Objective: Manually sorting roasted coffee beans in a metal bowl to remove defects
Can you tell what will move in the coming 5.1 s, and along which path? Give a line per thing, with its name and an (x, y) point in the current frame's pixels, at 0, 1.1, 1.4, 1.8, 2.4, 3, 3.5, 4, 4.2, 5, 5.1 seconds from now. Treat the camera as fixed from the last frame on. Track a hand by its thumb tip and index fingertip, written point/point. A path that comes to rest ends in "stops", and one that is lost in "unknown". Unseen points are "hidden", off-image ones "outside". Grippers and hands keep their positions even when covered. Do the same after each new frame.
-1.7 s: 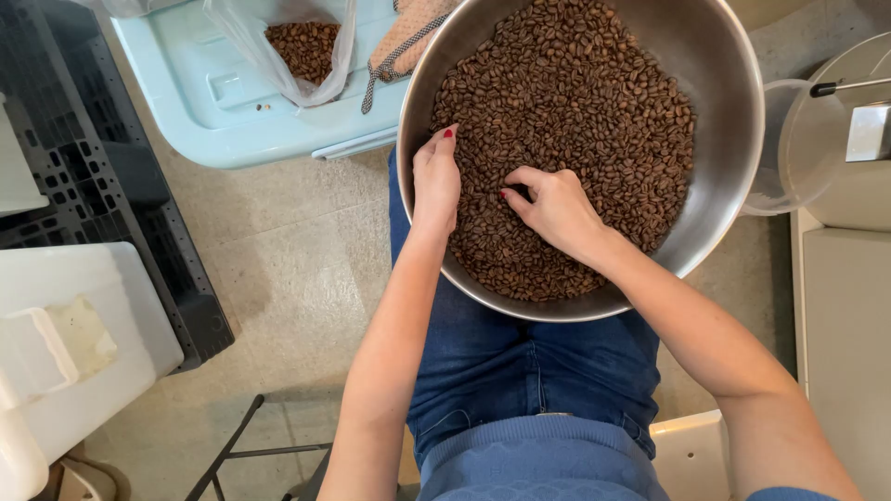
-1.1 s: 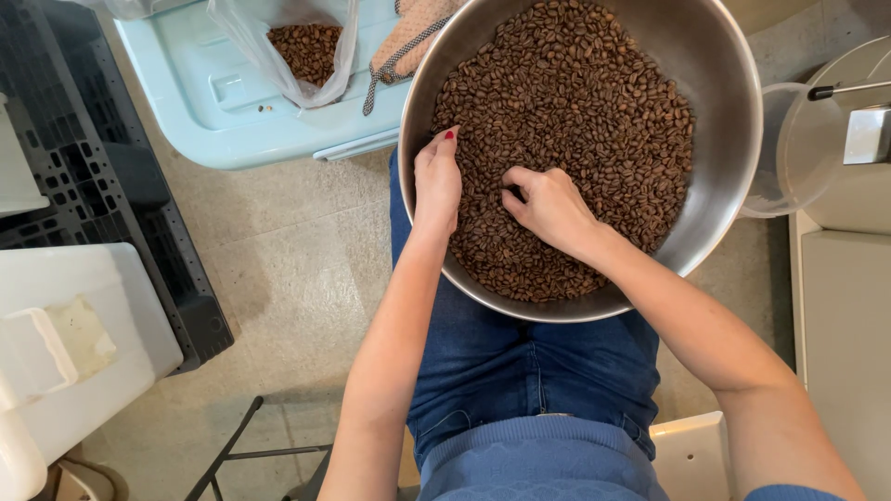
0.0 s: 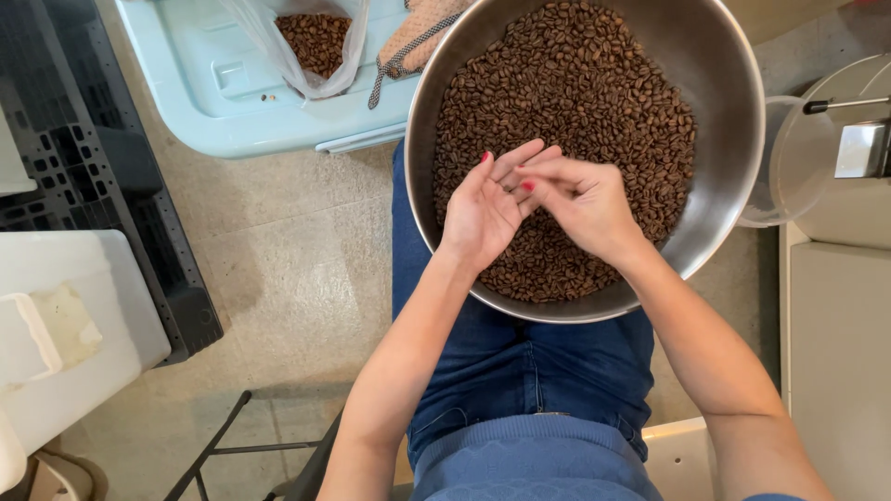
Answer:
left hand: (488, 152)/(539, 140) (297, 178)/(339, 141) (215, 139)/(248, 105) (199, 70)/(234, 58) (463, 142)/(455, 110) (508, 96)/(521, 123) (499, 120)/(519, 138) (504, 131)/(523, 146) stops
right hand: (523, 176)/(509, 166) (395, 15)/(345, 50) outside (463, 49)/(441, 40) (671, 113)/(668, 100) (614, 93)/(581, 118) (595, 122)/(565, 137) (584, 141)/(585, 119) (554, 164)/(548, 153) (542, 156)/(528, 147) (531, 155)/(515, 144)

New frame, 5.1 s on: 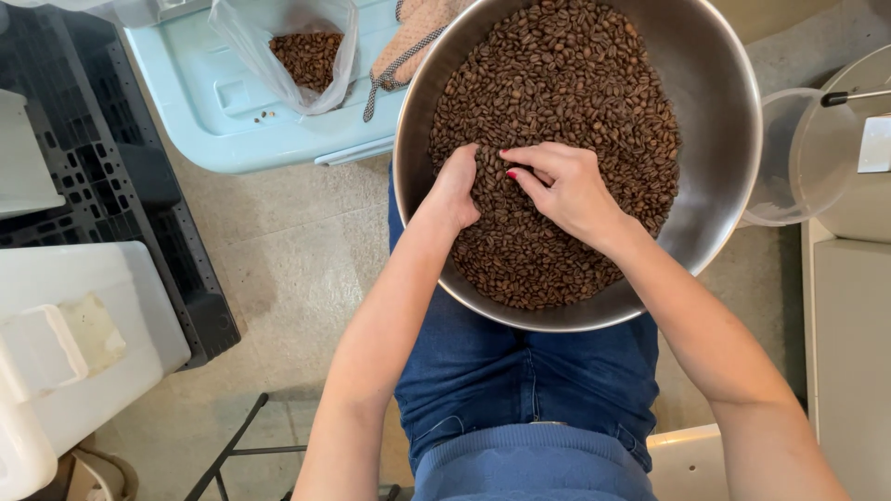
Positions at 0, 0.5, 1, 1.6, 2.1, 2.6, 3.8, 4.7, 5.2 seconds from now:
right hand: (517, 164)/(501, 153) (555, 161)/(542, 158) (550, 192)/(536, 186) (544, 183)/(540, 185) (543, 220)/(534, 211) (560, 206)/(550, 213) (513, 225)/(507, 223) (515, 202)/(513, 207) (619, 160)/(593, 162)

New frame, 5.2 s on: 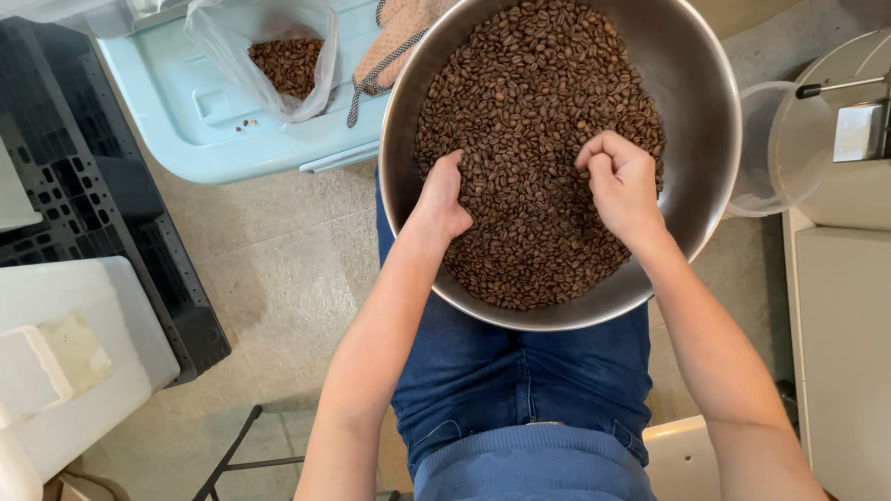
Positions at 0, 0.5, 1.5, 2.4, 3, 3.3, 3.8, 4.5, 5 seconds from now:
right hand: (602, 160)/(577, 163) (583, 136)/(571, 127) (563, 151)/(558, 143) (527, 140)/(518, 133) (527, 130)/(520, 127) (568, 139)/(551, 152) (528, 155)/(518, 145) (552, 147)/(534, 157) (506, 175)/(493, 164)

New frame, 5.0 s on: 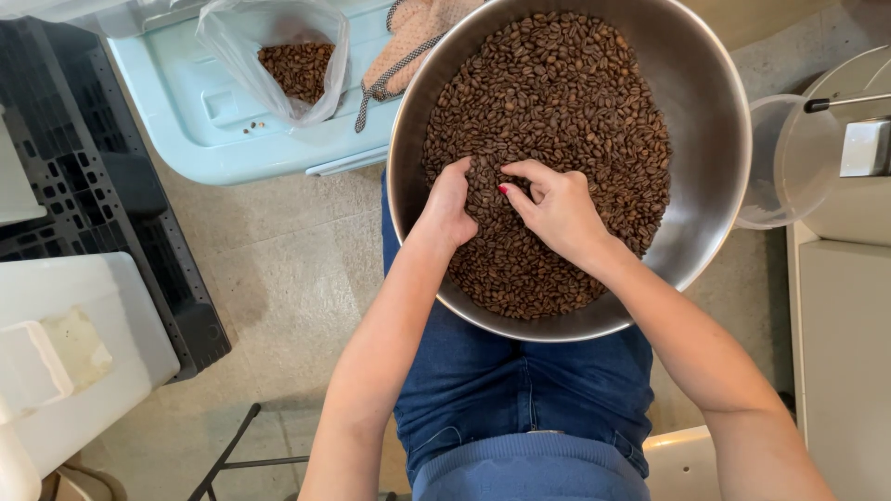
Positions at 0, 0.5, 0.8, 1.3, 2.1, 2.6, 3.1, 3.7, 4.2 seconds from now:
right hand: (513, 185)/(501, 174) (552, 166)/(536, 169) (546, 159)/(522, 153) (525, 156)/(512, 150) (534, 164)/(525, 154) (530, 162)/(518, 153) (551, 154)/(551, 169) (543, 151)/(522, 144) (492, 169)/(474, 165)

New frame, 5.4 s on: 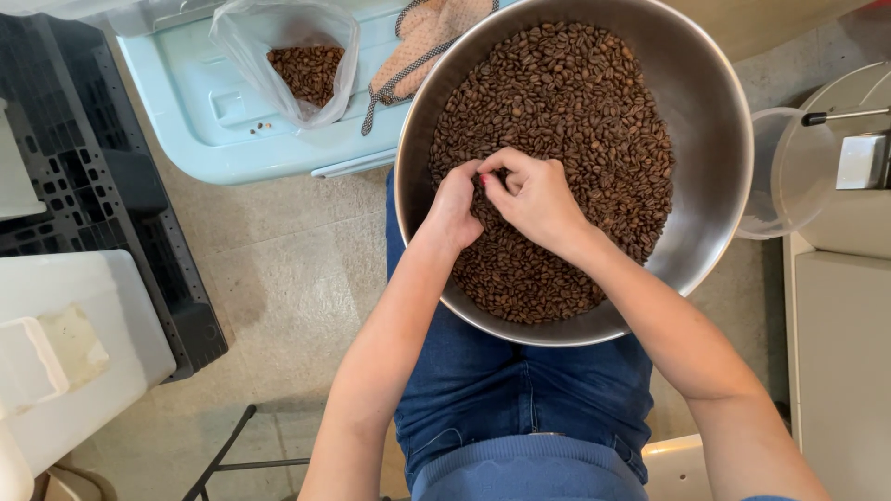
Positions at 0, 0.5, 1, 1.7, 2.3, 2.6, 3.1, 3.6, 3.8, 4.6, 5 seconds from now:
left hand: (485, 164)/(496, 170) (484, 163)/(493, 169) (493, 157)/(502, 165) (499, 139)/(490, 150) (485, 144)/(478, 151) (479, 152)/(471, 163) (488, 143)/(480, 154) (486, 139)/(480, 152) (486, 141)/(480, 152) stops
right hand: (492, 178)/(479, 175) (485, 179)/(484, 175) (545, 199)/(539, 207) (566, 147)/(547, 137) (540, 142)/(526, 128) (564, 167)/(550, 149) (557, 181)/(557, 177) (523, 126)/(518, 118) (525, 124)/(520, 126) (548, 124)/(543, 116) (547, 114)/(540, 117)

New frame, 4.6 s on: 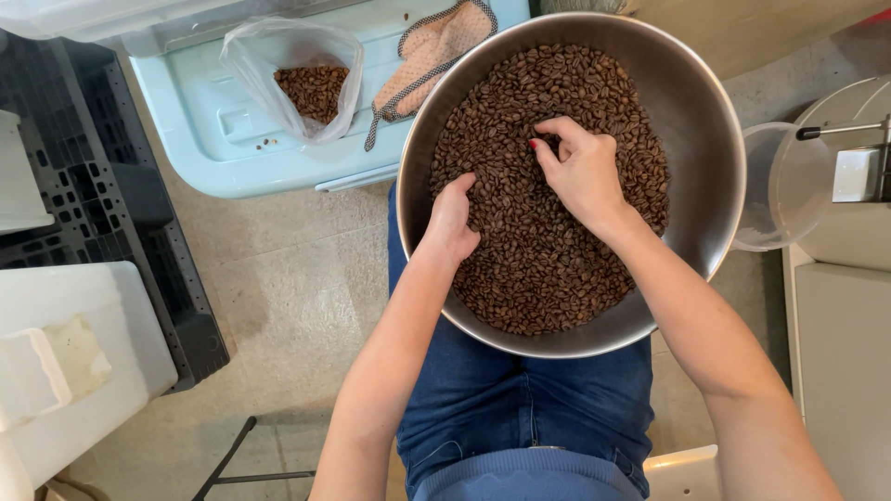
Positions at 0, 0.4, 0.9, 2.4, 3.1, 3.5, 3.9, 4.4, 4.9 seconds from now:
left hand: (484, 158)/(482, 169) (483, 162)/(483, 168) (484, 159)/(481, 169) (484, 161)/(481, 169) (489, 158)/(484, 166) (483, 159)/(478, 167) (468, 170)/(477, 160) (479, 160)/(484, 144) (510, 174)/(522, 136)
right hand: (545, 141)/(539, 133) (544, 131)/(537, 134) (524, 175)/(508, 167) (545, 157)/(525, 151) (536, 150)/(528, 148) (505, 105)/(531, 144) (303, 77)/(298, 82) (337, 129)/(331, 118) (593, 136)/(595, 116)

